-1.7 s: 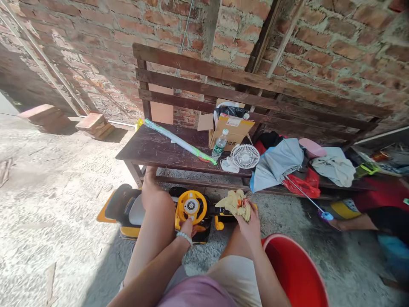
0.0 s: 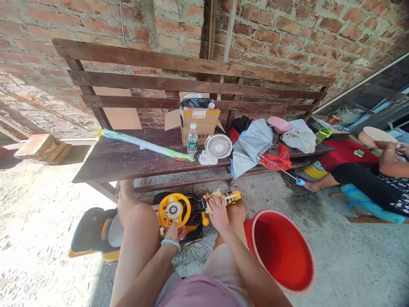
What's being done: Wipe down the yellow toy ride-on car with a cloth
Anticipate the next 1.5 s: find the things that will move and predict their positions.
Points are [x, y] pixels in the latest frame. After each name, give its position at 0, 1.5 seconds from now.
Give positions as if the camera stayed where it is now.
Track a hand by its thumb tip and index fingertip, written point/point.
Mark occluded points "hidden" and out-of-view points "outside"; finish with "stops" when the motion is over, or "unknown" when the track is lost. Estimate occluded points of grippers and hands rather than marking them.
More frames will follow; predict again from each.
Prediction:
yellow cloth: [214, 200] [231, 196]
right hand: [212, 212]/[206, 200] [232, 207]/[227, 197]

